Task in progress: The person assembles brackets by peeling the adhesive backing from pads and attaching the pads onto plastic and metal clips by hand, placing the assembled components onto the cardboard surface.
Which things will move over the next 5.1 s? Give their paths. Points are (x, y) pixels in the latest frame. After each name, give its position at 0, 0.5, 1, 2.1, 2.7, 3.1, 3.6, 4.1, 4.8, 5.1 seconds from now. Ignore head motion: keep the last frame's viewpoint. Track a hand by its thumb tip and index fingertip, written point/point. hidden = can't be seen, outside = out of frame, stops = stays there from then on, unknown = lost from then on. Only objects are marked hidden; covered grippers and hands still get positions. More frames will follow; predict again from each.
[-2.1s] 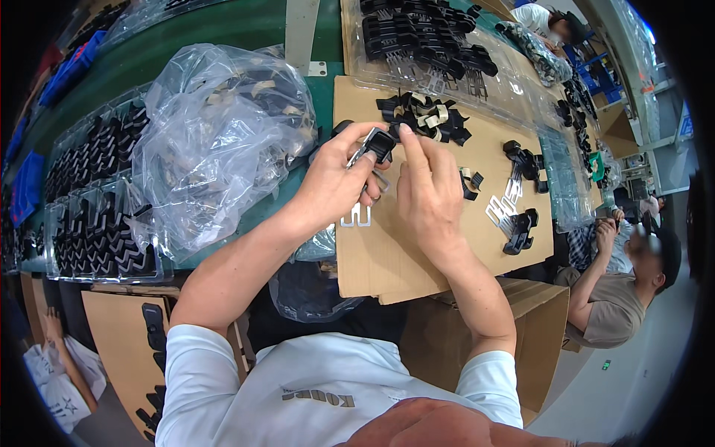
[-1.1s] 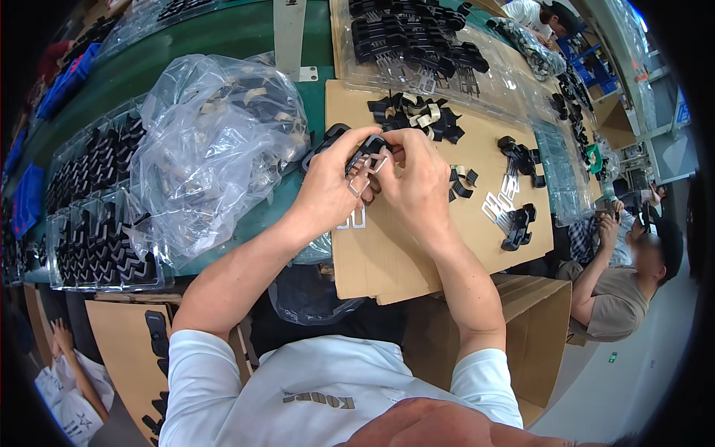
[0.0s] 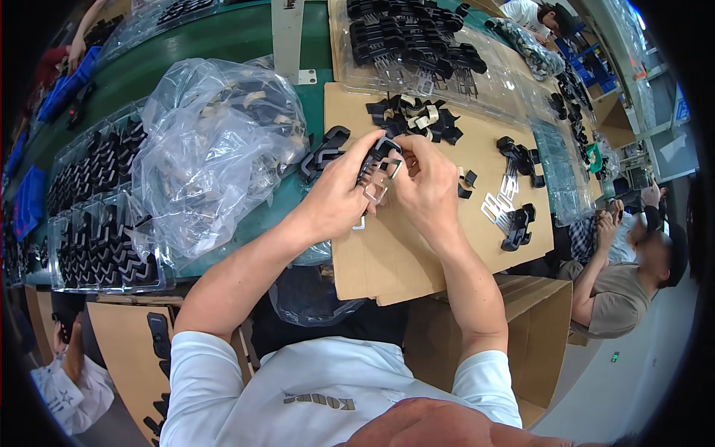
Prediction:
black clip with metal bracket: (378, 163) (437, 170) (348, 209) (391, 202) (379, 193) (365, 201) (361, 205) (359, 205) (500, 95) (503, 63)
bunch of black clips with metal brackets: (328, 152) (328, 152) (335, 170) (369, 188) (365, 186) (360, 188) (351, 192) (353, 190) (499, 86) (502, 57)
left hand: (371, 185)/(384, 142) (360, 149)/(368, 122) (308, 108)/(343, 106) (359, 133)/(355, 132) (360, 141)/(362, 137) (359, 140)/(362, 136) (348, 136)/(350, 131) (342, 135)/(357, 130) (346, 164)/(351, 156) (347, 172)/(351, 163)
right hand: (394, 159)/(395, 152) (447, 147)/(445, 135) (346, 182)/(336, 159) (411, 194)/(417, 169) (396, 183)/(392, 157) (379, 192)/(374, 159) (366, 193)/(359, 163) (361, 190)/(361, 165) (504, 88)/(510, 80) (510, 58)/(515, 52)

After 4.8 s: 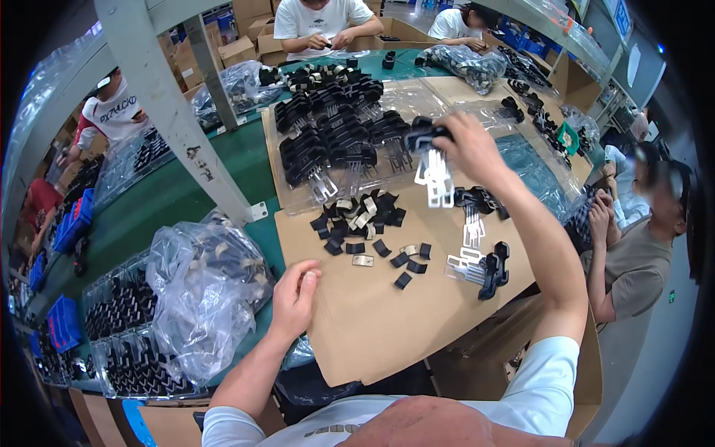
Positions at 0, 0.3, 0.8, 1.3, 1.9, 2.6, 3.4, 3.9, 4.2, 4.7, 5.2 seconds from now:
black clip with metal bracket: (433, 150) (435, 105) (406, 97) (402, 92) (406, 94) (403, 95) (414, 90) (403, 93) (397, 91) hidden hidden
bunch of black clips with metal brackets: (427, 143) (430, 101) (400, 96) (396, 91) (401, 92) (399, 93) (409, 89) (399, 91) (392, 90) hidden hidden
left hand: (311, 276)/(316, 265) (314, 283)/(317, 273) (315, 291)/(319, 283) (319, 293)/(321, 284) (316, 291)/(320, 284) (319, 293)/(322, 283) (319, 291)/(322, 284) (319, 292)/(323, 285) (322, 290)/(324, 282) (329, 276)/(332, 269) (333, 263)/(336, 260)
right hand: (434, 141)/(438, 128) (439, 96)/(442, 86) (405, 91)/(404, 83) (399, 90)/(400, 72) (407, 93)/(414, 84) (410, 90)/(422, 92) (420, 98)/(424, 106) (412, 96)/(416, 100) (407, 99)/(410, 102) (412, 80)/(409, 81) outside/(148, 419)

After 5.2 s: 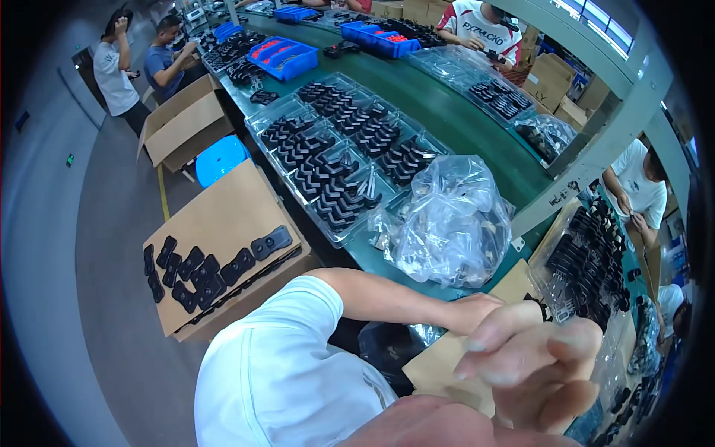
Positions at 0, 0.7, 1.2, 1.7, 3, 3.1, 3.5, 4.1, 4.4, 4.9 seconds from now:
black clip with metal bracket: hidden hidden hidden hidden (582, 407) (577, 383) (483, 330) (484, 323) (483, 318) (476, 319)
curved black adhesive pad: hidden hidden hidden (526, 356) (526, 356) (526, 356) (526, 356) (518, 347) (515, 325) (505, 321)
left hand: (498, 325)/(500, 325) (498, 330)/(500, 328) (499, 332)/(499, 331) (487, 325)/(491, 325) (484, 319)/(491, 318) (485, 317)/(493, 314) (482, 323)/(499, 320) (484, 315)/(508, 313) (487, 313)/(505, 311) (495, 324)/(494, 318)
right hand: (590, 392)/(555, 318) (514, 405)/(549, 303) (571, 327)/(570, 303) (572, 371)/(572, 365) (583, 414)/(587, 412) (574, 399)/(580, 393) (483, 365)/(488, 356) (516, 351)/(521, 347) (516, 325)/(515, 321) (506, 329)/(512, 323)

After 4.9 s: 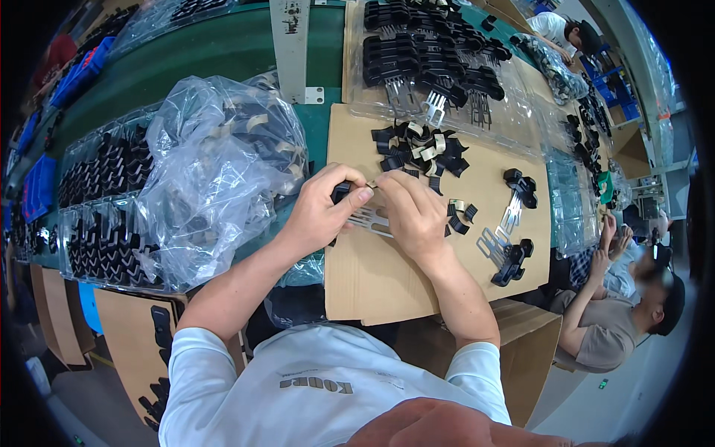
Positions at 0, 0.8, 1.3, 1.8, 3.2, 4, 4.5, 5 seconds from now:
curved black adhesive pad: (372, 186) (377, 184) (368, 184) (369, 189) (373, 167) (378, 175) (411, 170) (408, 175)
small adhesive backing paper: hidden (376, 183) (371, 189) (372, 195) (310, 294) hidden hidden hidden
left hand: (367, 193)/(362, 187) (365, 190)/(366, 190) (363, 195)/(362, 192) (363, 203)/(363, 198) (362, 175)/(362, 177) (363, 186)/(361, 186) (351, 181)/(358, 167) (351, 178)/(360, 163)
right hand: (384, 187)/(384, 177) (375, 201)/(383, 184) (378, 195)/(378, 187) (380, 199)/(378, 197) (321, 309)/(314, 305) (410, 194)/(411, 171) (405, 176)/(398, 159) (405, 180)/(402, 162)

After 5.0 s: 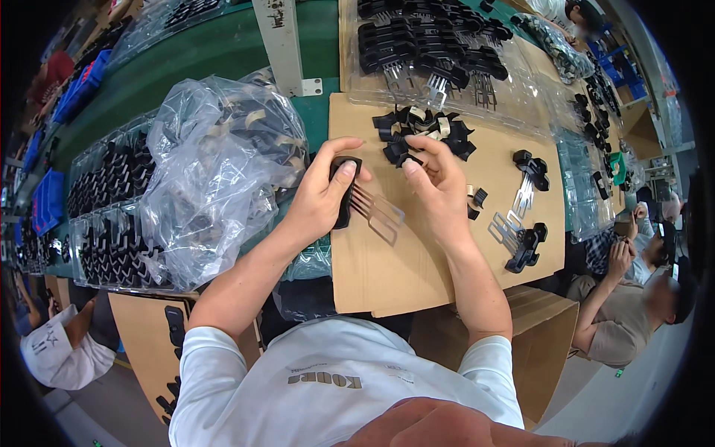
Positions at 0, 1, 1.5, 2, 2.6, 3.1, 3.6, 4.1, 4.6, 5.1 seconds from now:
black clip with metal bracket: (347, 192) (365, 199) (366, 199) (367, 200) (368, 199) (365, 201) (361, 202) (357, 204) stops
curved black adhesive pad: (410, 161) (380, 175) (375, 177) (374, 178) (373, 178) (371, 180) (366, 178) stops
left hand: (351, 167)/(360, 152) (362, 189)/(371, 170) (358, 193)/(371, 170) (357, 194)/(371, 172) (362, 193)/(374, 172) (361, 192)/(371, 177) (363, 188)/(373, 173) (363, 184)/(367, 173) (361, 178)/(367, 173) (360, 178)/(366, 174)
right hand: (407, 166)/(403, 148) (393, 181)/(395, 174) (388, 185)/(394, 183) (385, 185)/(390, 182) (385, 185)/(390, 183) (382, 183)/(385, 183) (381, 188)/(381, 178) (379, 196)/(372, 178) (380, 190)/(379, 166) (374, 193)/(371, 169)

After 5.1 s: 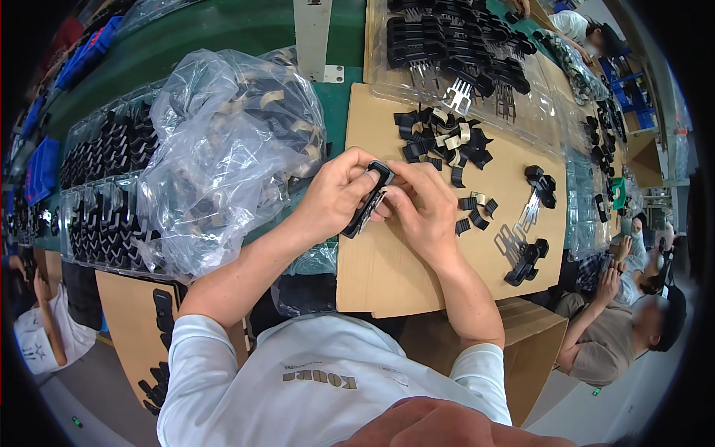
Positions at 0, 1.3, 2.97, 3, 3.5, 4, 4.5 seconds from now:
black clip with metal bracket: (368, 199) (381, 195) (395, 190) (394, 190) (375, 190) stops
left hand: (377, 174)/(382, 171) (375, 176)/(382, 166) (379, 173)/(391, 151) (379, 173)/(390, 151) (374, 163)/(388, 147) (373, 166)/(393, 154) (374, 165)/(391, 146)
right hand: (389, 191)/(389, 166) (386, 203)/(393, 167) (399, 197)/(400, 169) (398, 198)/(400, 168) (379, 210)/(379, 177) (363, 213)/(369, 186) (367, 213)/(376, 184)

